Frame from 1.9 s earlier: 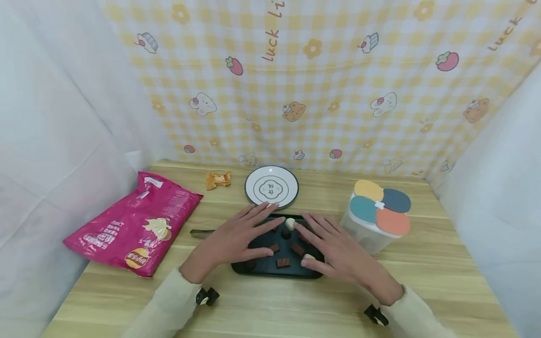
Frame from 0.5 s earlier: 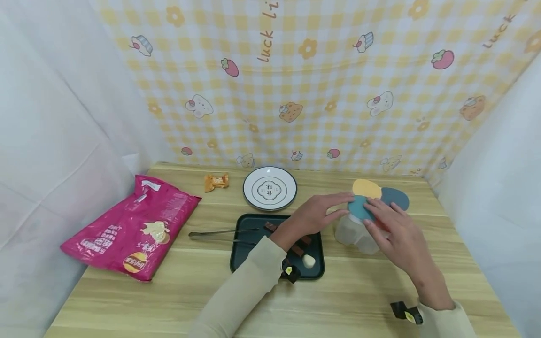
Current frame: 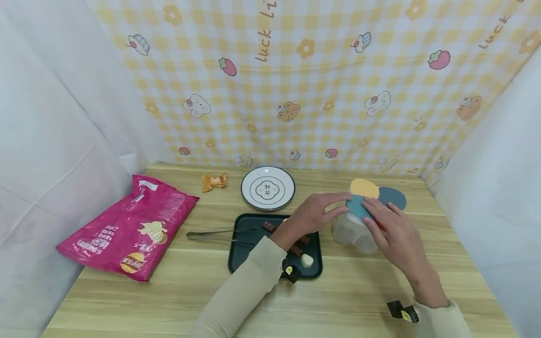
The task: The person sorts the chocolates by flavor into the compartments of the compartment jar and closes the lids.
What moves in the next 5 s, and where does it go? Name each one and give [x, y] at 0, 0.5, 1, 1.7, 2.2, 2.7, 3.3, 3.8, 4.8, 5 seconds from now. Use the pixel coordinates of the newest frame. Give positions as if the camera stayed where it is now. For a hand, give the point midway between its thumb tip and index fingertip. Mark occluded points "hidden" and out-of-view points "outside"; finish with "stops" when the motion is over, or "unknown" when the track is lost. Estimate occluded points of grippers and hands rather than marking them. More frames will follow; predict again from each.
metal tongs: [221, 236] [221, 236] [221, 236] [221, 236] [221, 236] [221, 236] [228, 230] [226, 231] [226, 249] [226, 251]
left hand: [349, 203] [352, 195] [354, 193] [323, 209] [260, 224] [225, 235] [223, 238] [222, 242] [224, 264] [222, 265]
right hand: [362, 214] [368, 205] [375, 202] stops

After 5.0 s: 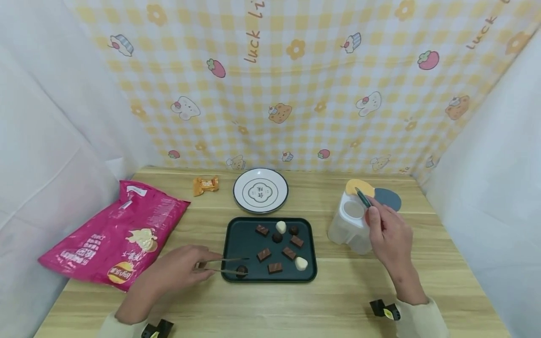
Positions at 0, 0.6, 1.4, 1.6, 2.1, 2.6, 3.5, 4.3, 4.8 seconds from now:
metal tongs: [215, 265] [216, 268] [219, 265] [222, 260] [257, 232] [302, 217] [321, 213] [316, 214] [288, 225]
round dark chocolate: [242, 271] [242, 271] [242, 269] [246, 265] [280, 227] [327, 207] [350, 205] [336, 230] [336, 230]
left hand: [214, 272] [210, 274] [211, 271] [214, 265] [247, 234] [295, 215] [318, 211] [314, 213] [287, 225]

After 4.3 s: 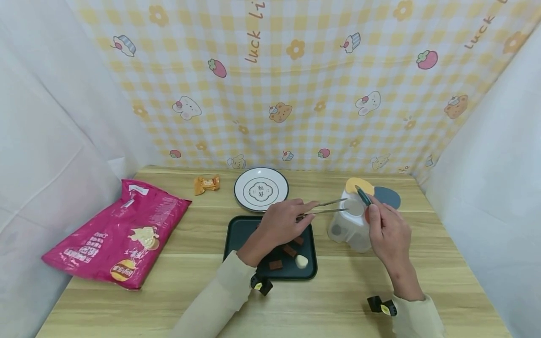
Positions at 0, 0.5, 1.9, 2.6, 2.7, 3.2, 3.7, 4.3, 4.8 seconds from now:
metal tongs: [316, 209] [286, 222] [252, 234] [253, 235] [253, 235] [253, 234] [260, 224] [308, 211] [324, 208]
round dark chocolate: [278, 235] [278, 235] [278, 235] [278, 235] [278, 235] [277, 234] [288, 224] [337, 207] [352, 204]
left hand: [314, 211] [287, 223] [250, 237] [251, 237] [251, 237] [251, 237] [259, 227] [304, 214] [320, 210]

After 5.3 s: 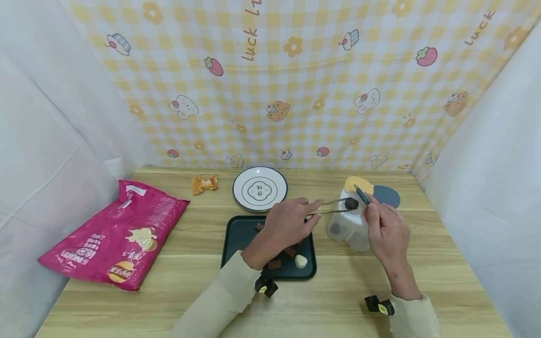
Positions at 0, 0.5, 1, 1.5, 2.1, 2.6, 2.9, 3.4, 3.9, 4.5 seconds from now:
metal tongs: [323, 207] [321, 208] [317, 209] [288, 214] [271, 225] stops
round dark chocolate: [352, 204] [342, 230] [342, 230] [342, 230] hidden hidden hidden hidden hidden hidden
left hand: [320, 210] [320, 209] [313, 211] [286, 216] [271, 225] stops

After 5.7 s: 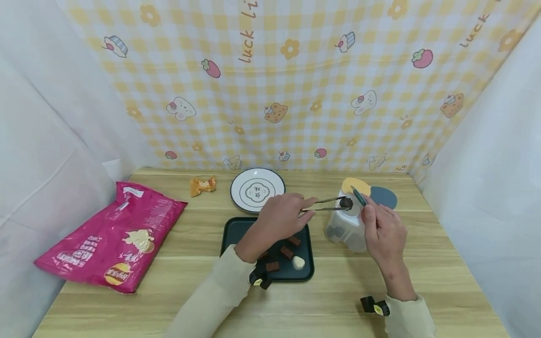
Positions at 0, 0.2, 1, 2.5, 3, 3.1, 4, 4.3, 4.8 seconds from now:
metal tongs: [318, 206] [319, 206] [317, 208] [226, 232] [218, 239] [218, 239] [210, 242] stops
left hand: [314, 207] [316, 208] [316, 209] [226, 235] [216, 244] [216, 245] [230, 222] [280, 207] [338, 197]

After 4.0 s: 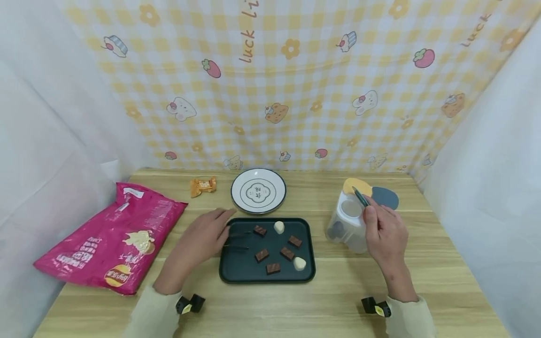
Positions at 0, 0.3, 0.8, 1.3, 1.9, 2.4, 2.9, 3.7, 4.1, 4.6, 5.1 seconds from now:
left hand: [230, 223] [281, 208] [340, 198] [342, 200] [335, 206] [333, 213] [332, 216] [337, 214] [342, 207] [341, 201] [348, 209]
right hand: [365, 203] [366, 202] [364, 203] [364, 203] [356, 208] [351, 213] [351, 214] [359, 210] [373, 207] [365, 216] [360, 227]

